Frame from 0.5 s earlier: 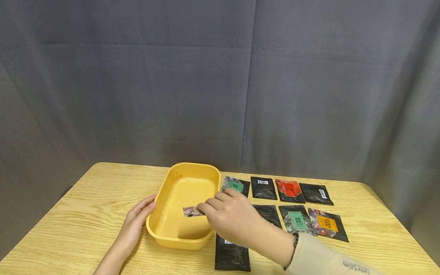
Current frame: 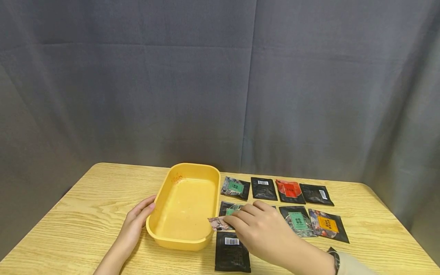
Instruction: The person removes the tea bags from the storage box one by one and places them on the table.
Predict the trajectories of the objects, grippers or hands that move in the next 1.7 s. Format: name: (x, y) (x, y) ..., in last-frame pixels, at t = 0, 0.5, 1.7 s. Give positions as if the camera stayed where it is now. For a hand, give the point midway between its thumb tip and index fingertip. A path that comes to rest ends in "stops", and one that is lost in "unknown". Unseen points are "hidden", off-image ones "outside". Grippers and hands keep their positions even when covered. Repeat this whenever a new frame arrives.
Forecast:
patterned tea bag packet: (221, 223) (246, 229) (266, 248)
right hand: (228, 215) (250, 221) (264, 254)

